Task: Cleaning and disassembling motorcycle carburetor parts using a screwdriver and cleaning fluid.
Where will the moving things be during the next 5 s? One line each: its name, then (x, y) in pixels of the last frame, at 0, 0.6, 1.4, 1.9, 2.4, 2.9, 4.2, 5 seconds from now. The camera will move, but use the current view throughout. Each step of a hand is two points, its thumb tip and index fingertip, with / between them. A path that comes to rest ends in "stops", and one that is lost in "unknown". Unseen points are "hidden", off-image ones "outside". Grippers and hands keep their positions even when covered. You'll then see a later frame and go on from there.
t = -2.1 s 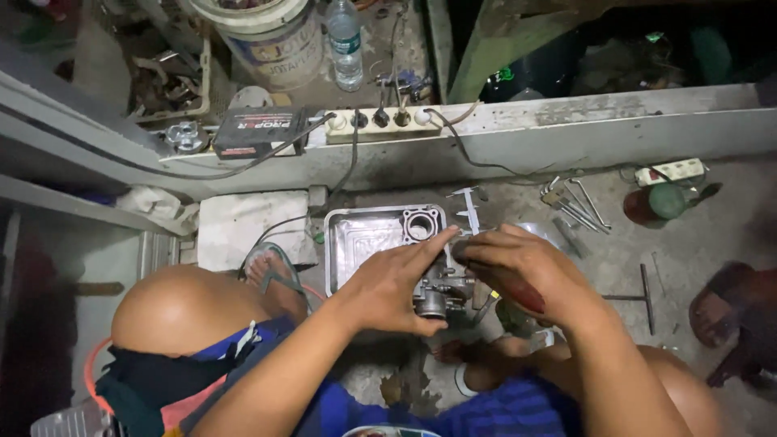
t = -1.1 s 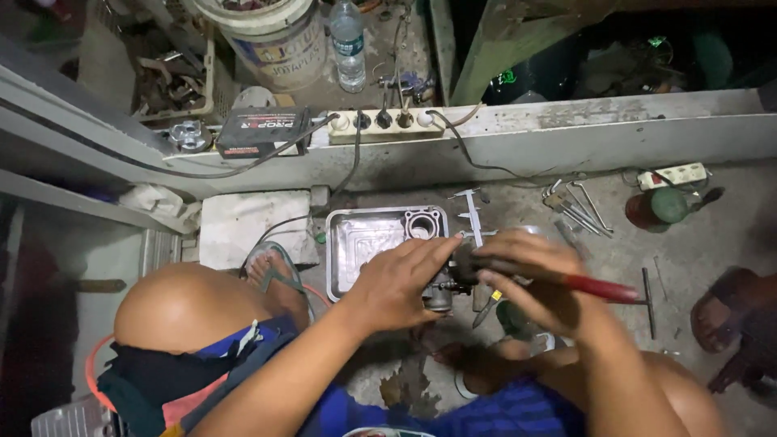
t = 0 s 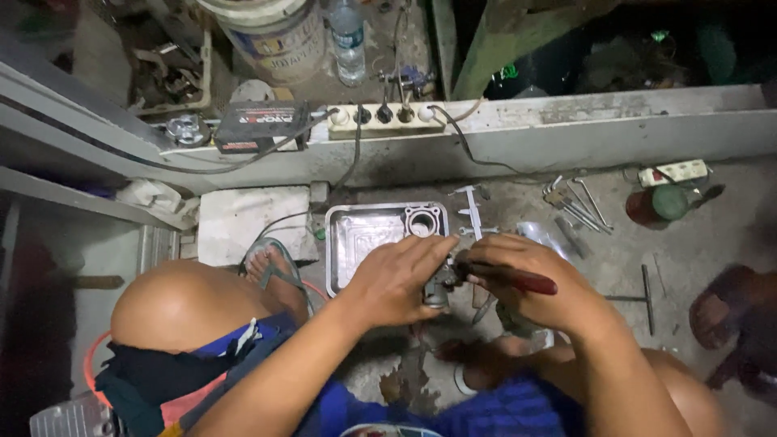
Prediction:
grey metal carburetor: (442, 282) (443, 280) (450, 306) (449, 293) (446, 284) (445, 279) (419, 251) (415, 245)
red-handled cleaning brush: (500, 273) (501, 264) (531, 295) (534, 274) (531, 269) (546, 248) (533, 262) (509, 255)
left hand: (431, 313)/(457, 237) (438, 310)/(457, 240) (457, 352)/(464, 254) (460, 341)/(457, 241) (453, 334)/(455, 229) (455, 325)/(446, 215) (390, 221)/(430, 239) (398, 217)/(415, 235)
right hand: (476, 281)/(460, 264) (472, 274)/(460, 258) (469, 304)/(462, 287) (474, 282)/(471, 267) (472, 285)/(462, 272) (487, 259)/(489, 231) (482, 252)/(477, 237) (470, 250)/(460, 237)

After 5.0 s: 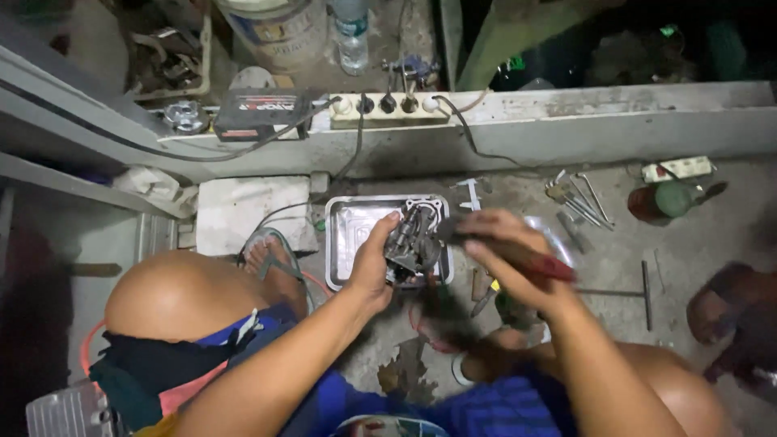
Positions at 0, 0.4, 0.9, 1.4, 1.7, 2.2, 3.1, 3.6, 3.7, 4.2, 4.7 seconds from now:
grey metal carburetor: (414, 240) (401, 249) (400, 248) (391, 235) (398, 237) (401, 255) (399, 245) (405, 243) (411, 243) (421, 240) (420, 234)
red-handled cleaning brush: (510, 251) (566, 297) (597, 323) (587, 289) (580, 262) (569, 235) (556, 249) (512, 255) (500, 251) (527, 260) (503, 251)
plastic bottle of green fluid with black cap: (515, 311) (515, 311) (515, 311) (513, 320) (522, 271) (446, 270) (469, 263) (451, 247) (457, 240) (501, 237) (488, 210)
left hand: (397, 212)/(414, 229) (384, 214)/(399, 227) (375, 218)/(394, 227) (360, 213)/(390, 218) (371, 212)/(401, 221) (388, 224)/(398, 234) (352, 217)/(375, 231) (376, 221)/(394, 220) (391, 220)/(403, 214) (430, 258)/(408, 227) (425, 255)/(427, 222)
right hand: (470, 246)/(461, 232) (488, 247)/(481, 233) (583, 313)/(580, 320) (538, 293)/(521, 295) (575, 243)/(550, 240) (543, 197)/(533, 197) (500, 218)/(521, 215) (448, 216)/(510, 194) (432, 208)/(529, 182) (469, 204)/(566, 188) (440, 213)/(528, 179)

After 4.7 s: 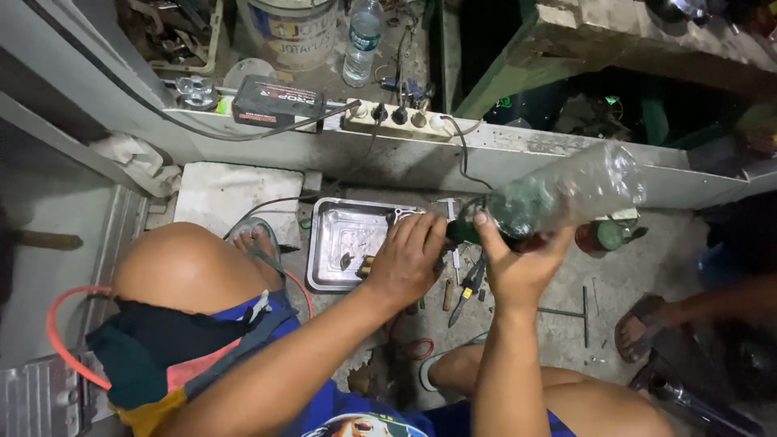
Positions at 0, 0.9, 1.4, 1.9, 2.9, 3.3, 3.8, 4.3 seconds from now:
grey metal carburetor: (435, 231) (421, 220) (416, 184) (441, 210) (415, 215) (414, 220) (413, 210) (411, 206)
red-handled cleaning brush: (524, 244) hidden hidden (615, 302) (482, 236) (486, 223) (468, 250) (457, 257)
plastic bottle of green fluid with black cap: (549, 197) (486, 311) (497, 308) (520, 295) stops
left hand: (434, 251)/(444, 220) (435, 227)/(408, 212) (410, 173)/(400, 165) (436, 191)/(428, 192) (431, 185)/(419, 202) (417, 198)/(413, 211) (416, 177)/(411, 196) (411, 175)/(407, 193)
right hand: (472, 208)/(552, 186) (509, 305)/(493, 298) (515, 313)/(499, 308) (630, 294)/(614, 287) (453, 220)/(443, 209) (458, 211)/(450, 199) (447, 231)/(439, 223) (439, 240)/(432, 228)

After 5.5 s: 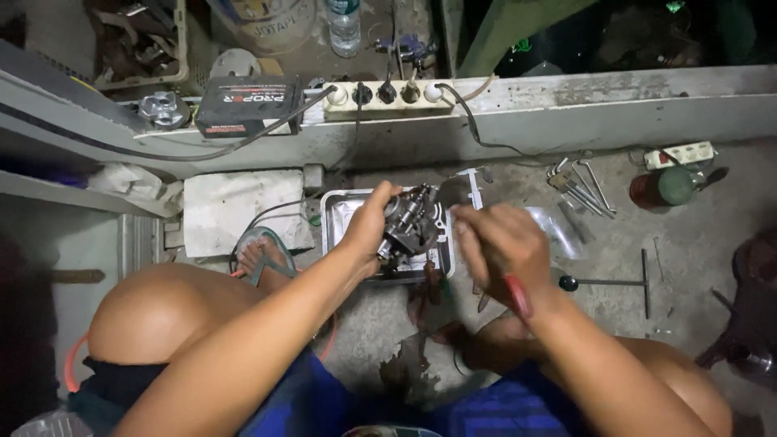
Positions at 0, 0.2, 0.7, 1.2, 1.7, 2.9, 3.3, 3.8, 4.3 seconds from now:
grey metal carburetor: (409, 225) (412, 224) (411, 222) (411, 231) (415, 233) (450, 258) (448, 260) (438, 240) (424, 224)
red-handled cleaning brush: (488, 249) (470, 277) (509, 232) (520, 243) (499, 279) (569, 247) (534, 250) (522, 255) (514, 253)
left hand: (402, 185)/(408, 205) (409, 189)/(413, 208) (395, 185)/(411, 203) (394, 196)/(410, 210) (406, 201)/(424, 218) (454, 295)/(459, 226) (457, 292)/(443, 224) (458, 266)/(422, 218) (445, 255)/(408, 216)
right hand: (461, 241)/(454, 220) (443, 254)/(430, 240) (479, 207)/(470, 191) (491, 224)/(474, 218) (471, 251)/(461, 239) (520, 231)/(512, 244) (490, 225)/(478, 231) (484, 234)/(470, 233) (480, 244)/(470, 243)

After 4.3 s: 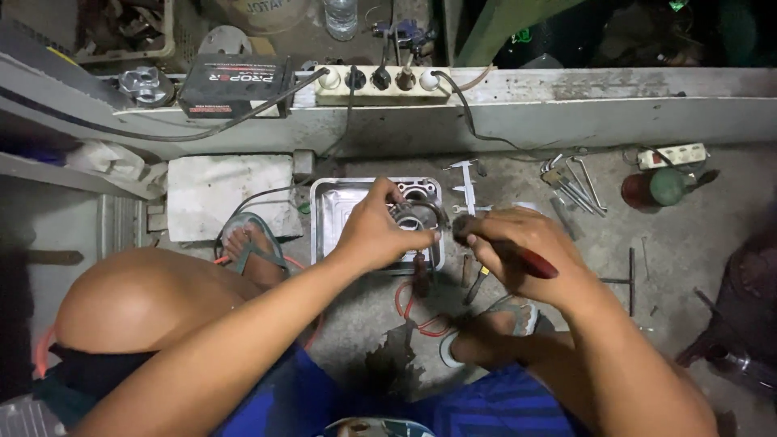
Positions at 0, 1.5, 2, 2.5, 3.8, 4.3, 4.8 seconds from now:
grey metal carburetor: (415, 216) (411, 205) (401, 200) (404, 202) (406, 213) (400, 219) (410, 234)
red-handled cleaning brush: (505, 249) (484, 252) (488, 244) (493, 234) (495, 277) (494, 269) (520, 262)
left hand: (435, 248)/(399, 207) (432, 238)/(399, 197) (431, 232)/(393, 197) (430, 230)/(392, 195) (409, 192)/(416, 193) (393, 193)/(413, 203) (399, 192)/(431, 219)
right hand: (471, 238)/(461, 237) (452, 241)/(442, 212) (450, 233)/(444, 198) (461, 225)/(455, 195) (459, 261)/(450, 234) (453, 255)/(447, 226) (477, 253)/(485, 217)

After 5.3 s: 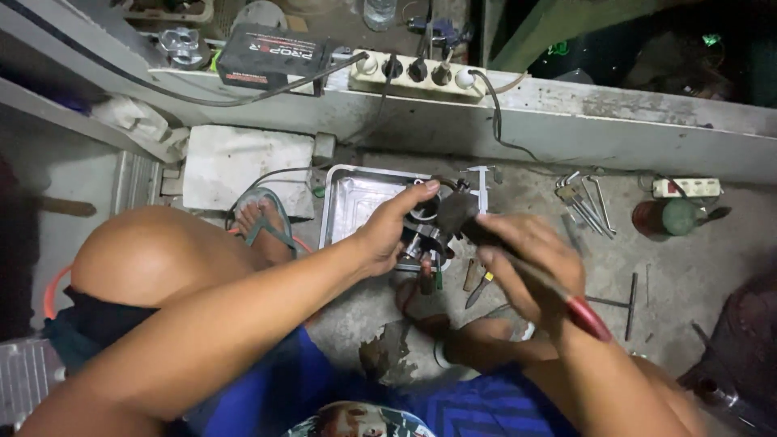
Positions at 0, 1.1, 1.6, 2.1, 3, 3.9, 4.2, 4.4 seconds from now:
grey metal carburetor: (433, 221) (422, 217) (416, 211) (421, 204) (418, 190) (425, 201) (434, 191) (436, 184)
red-handled cleaning brush: (524, 267) (521, 261) (478, 270) (511, 262) (508, 261) (519, 254) (540, 245) (547, 233)
left hand: (440, 181)/(449, 213) (428, 171)/(448, 205) (400, 167)/(431, 198) (422, 177)/(426, 192) (438, 194)/(428, 184) (444, 198)/(426, 191) (460, 212)/(442, 201) (471, 207)/(442, 195)
right hand: (485, 248)/(482, 220) (483, 246)/(475, 212) (459, 256)/(460, 231) (479, 240)/(488, 215) (477, 245)/(473, 216) (484, 230)/(473, 207) (513, 222)/(504, 202) (508, 211)/(513, 187)

